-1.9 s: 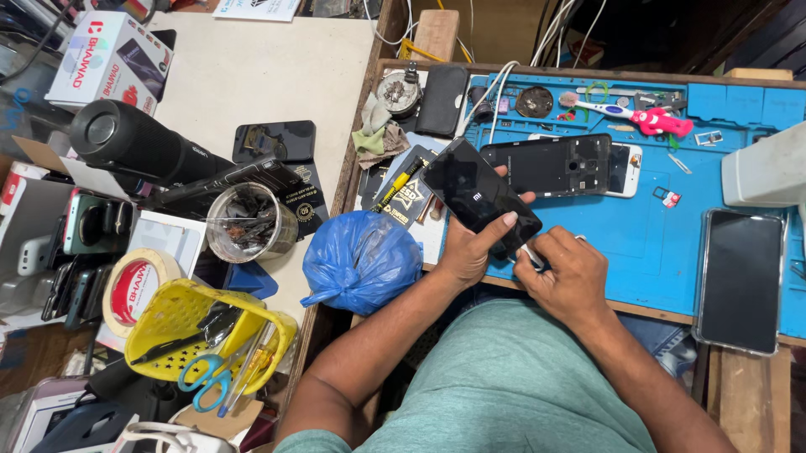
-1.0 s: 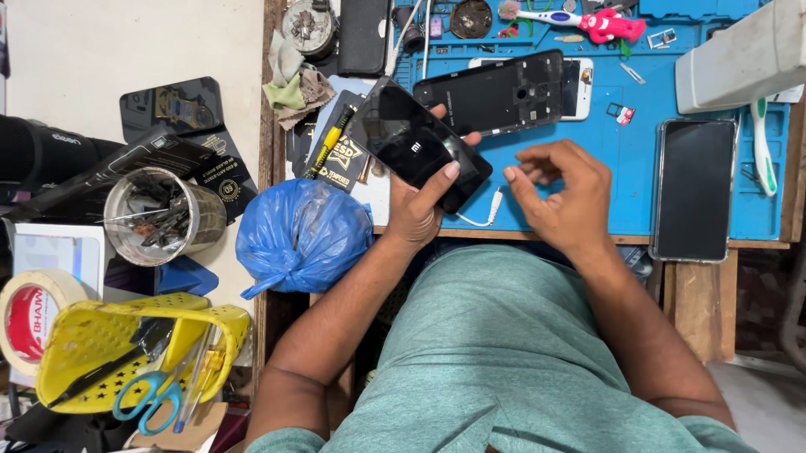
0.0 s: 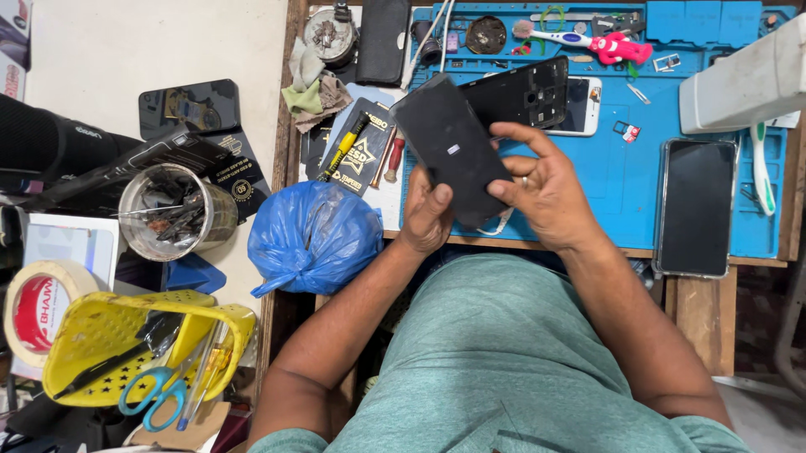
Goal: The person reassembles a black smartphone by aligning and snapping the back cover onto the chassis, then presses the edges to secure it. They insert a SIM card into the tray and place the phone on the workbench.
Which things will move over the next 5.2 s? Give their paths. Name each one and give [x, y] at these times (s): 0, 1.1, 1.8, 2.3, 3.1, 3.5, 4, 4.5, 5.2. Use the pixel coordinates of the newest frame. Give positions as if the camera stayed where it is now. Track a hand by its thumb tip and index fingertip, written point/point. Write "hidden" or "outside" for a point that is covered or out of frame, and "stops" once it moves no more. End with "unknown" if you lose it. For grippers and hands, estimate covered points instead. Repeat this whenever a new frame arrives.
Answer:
black Mi smartphone: [453, 150] [513, 143] [498, 147] [512, 146] [506, 229] [504, 234] [522, 227] [640, 170] [552, 165]
black phone back cover: [516, 97] [462, 107] [524, 77] [520, 66] [469, 168] [457, 177] [452, 204] [473, 199] [479, 205]
left hand: [449, 186]/[466, 136] [457, 205]/[457, 125] [476, 230]/[462, 129] [458, 202]/[462, 143] [417, 140]/[460, 114] [425, 145]/[477, 127] [412, 146]/[458, 131] [421, 153]/[454, 131] [438, 165]/[463, 141]
right hand: [489, 187]/[494, 128] [528, 164]/[510, 143] [521, 157]/[495, 147] [535, 157]/[509, 147] [531, 233]/[509, 230] [532, 233]/[509, 232] [551, 231]/[522, 223] [655, 189]/[623, 175] [530, 202]/[531, 145]

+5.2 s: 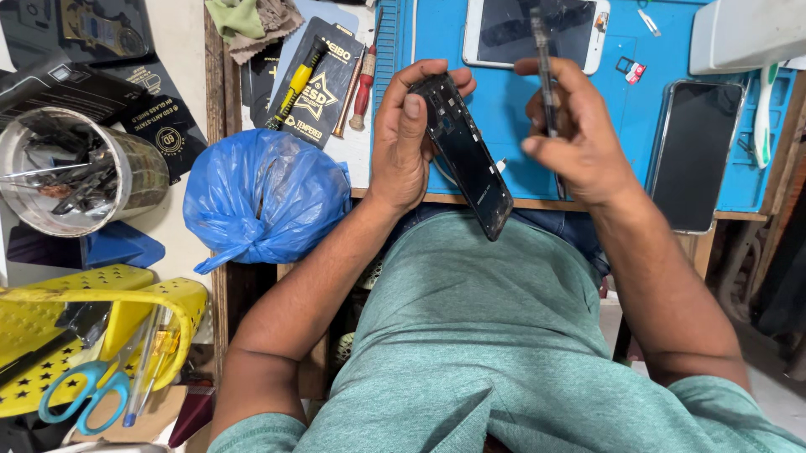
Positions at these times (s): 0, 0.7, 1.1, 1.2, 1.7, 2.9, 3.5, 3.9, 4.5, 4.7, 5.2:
black Mi smartphone: [548, 101] [516, 85] [526, 92] [525, 93] [515, 93] [562, 100] [565, 121] [561, 76] [550, 48] [548, 41] [552, 31]
black phone back cover: [465, 154] [472, 169] [468, 167] [467, 167] [471, 163] [473, 164] [445, 150] [448, 150] [455, 140] [459, 137] [467, 135]
left hand: [413, 100]/[442, 66] [437, 128]/[455, 81] [430, 126]/[452, 81] [429, 125]/[451, 80] [437, 128]/[452, 85] [448, 127]/[455, 86] [393, 101]/[421, 70] [400, 106]/[424, 66] [405, 100]/[426, 61] [406, 100]/[429, 62] [413, 100]/[433, 60]
right hand: [519, 147]/[523, 74] [482, 141]/[511, 69] [491, 137]/[515, 74] [492, 138]/[517, 72] [485, 140]/[521, 67] [517, 132]/[538, 57] [546, 168]/[583, 81] [543, 123]/[590, 39] [534, 93]/[583, 7] [531, 84]/[588, 2] [519, 84]/[588, 2]

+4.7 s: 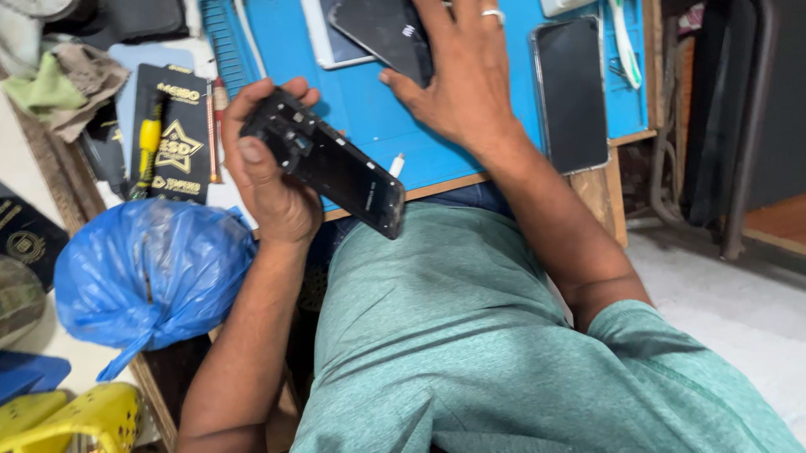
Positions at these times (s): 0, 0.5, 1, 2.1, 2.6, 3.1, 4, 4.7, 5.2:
black phone back cover: [327, 161] [334, 157] [329, 159] [303, 188] [305, 188] [319, 182] [323, 181] [326, 183] [317, 178]
left hand: [246, 147]/[269, 92] [251, 146]/[272, 89] [247, 150]/[268, 89] [228, 185]/[244, 119] [235, 181]/[248, 113] [259, 177]/[262, 118] [275, 168]/[264, 113] [276, 172]/[265, 116] [243, 175]/[251, 113]
right hand: [392, 79]/outside [380, 82]/outside [629, 40]/outside [367, 146]/[372, 143] [370, 135]/[377, 131] [333, 137]/[337, 136] [325, 141]/[324, 137] [397, 76]/[395, 55] [418, 97]/[437, 31]

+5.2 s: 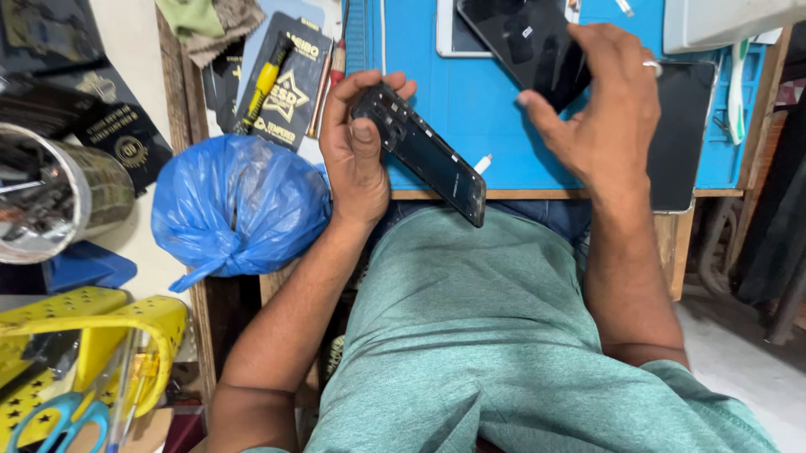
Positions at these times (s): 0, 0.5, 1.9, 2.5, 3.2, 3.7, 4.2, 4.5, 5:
black Mi smartphone: [531, 38] [532, 19] [426, 142] [409, 147] [418, 141] [437, 144] [441, 153] [455, 144] [478, 114]
black phone back cover: [422, 154] [422, 150] [412, 158] [392, 160] [399, 158] hidden hidden hidden hidden
left hand: [364, 132]/[376, 78] [359, 125]/[372, 73] [350, 121]/[373, 65] [348, 120]/[371, 73] [350, 114]/[370, 72] [388, 108]/[382, 66] [396, 117]/[393, 92] [404, 128]/[404, 82] [417, 132]/[418, 84]
right hand: [532, 101]/[577, 41] [543, 93]/[571, 36] [454, 176]/[443, 133] [419, 203]/[418, 134] [431, 203]/[420, 125] [442, 200]/[454, 105] [448, 192]/[473, 121] [461, 185]/[489, 107] [479, 167]/[507, 74]

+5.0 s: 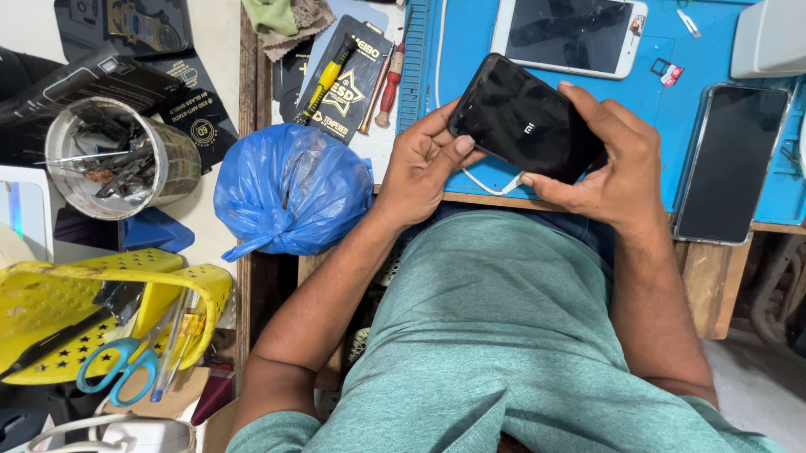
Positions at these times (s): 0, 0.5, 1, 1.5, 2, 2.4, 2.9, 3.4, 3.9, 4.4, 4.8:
black Mi smartphone: [529, 126] [521, 124] [511, 132] [504, 132] [492, 134] [494, 136] [486, 134] [496, 132] [495, 128] [473, 124] [481, 131]
black phone back cover: hidden hidden [511, 128] [504, 140] [492, 142] [494, 141] [487, 142] [496, 132] [495, 115] [473, 111] [480, 113]
left hand: [468, 138]/[474, 93] [456, 127]/[464, 99] [457, 124]/[459, 95] [455, 129]/[448, 77] [460, 133]/[451, 93] [460, 129]/[451, 85] [460, 130]/[449, 100] [451, 125]/[452, 92] [453, 125]/[463, 106] stops
right hand: [524, 177]/[563, 89] [513, 169]/[569, 94] [523, 164]/[564, 140] [529, 151]/[562, 138] [524, 153]/[546, 139] [512, 153]/[541, 140] [512, 154]/[533, 141] [510, 152]/[542, 130] [503, 127]/[512, 115] [495, 121]/[489, 114] [496, 124]/[501, 107]

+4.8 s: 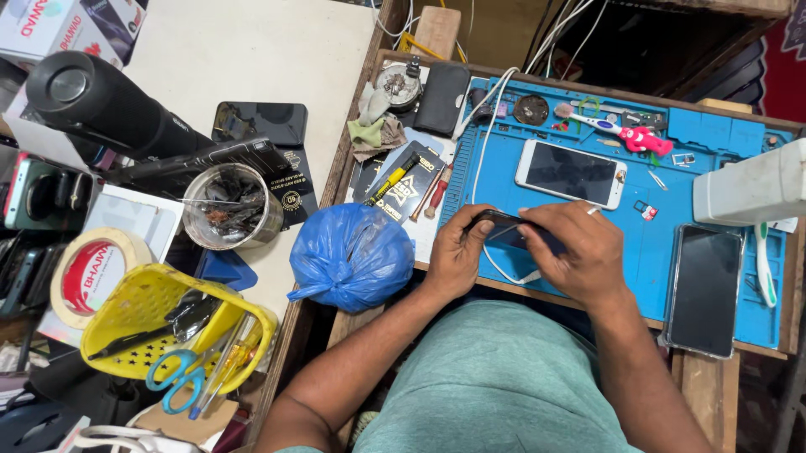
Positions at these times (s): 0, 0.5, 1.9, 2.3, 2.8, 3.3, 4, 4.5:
black Mi smartphone: [510, 232] [534, 235] [525, 230] [519, 230] [525, 233] [532, 235] [550, 240] [535, 230]
black phone back cover: [510, 219] [534, 226] [527, 221] [519, 218] [526, 222] [534, 225] [551, 230] hidden
right hand: [522, 226]/[526, 215] [562, 236]/[568, 229] [548, 229]/[547, 225] [545, 233]/[542, 224] [547, 237]/[543, 226] [554, 234]/[561, 224] [605, 250]/[609, 247] [591, 256]/[594, 245]

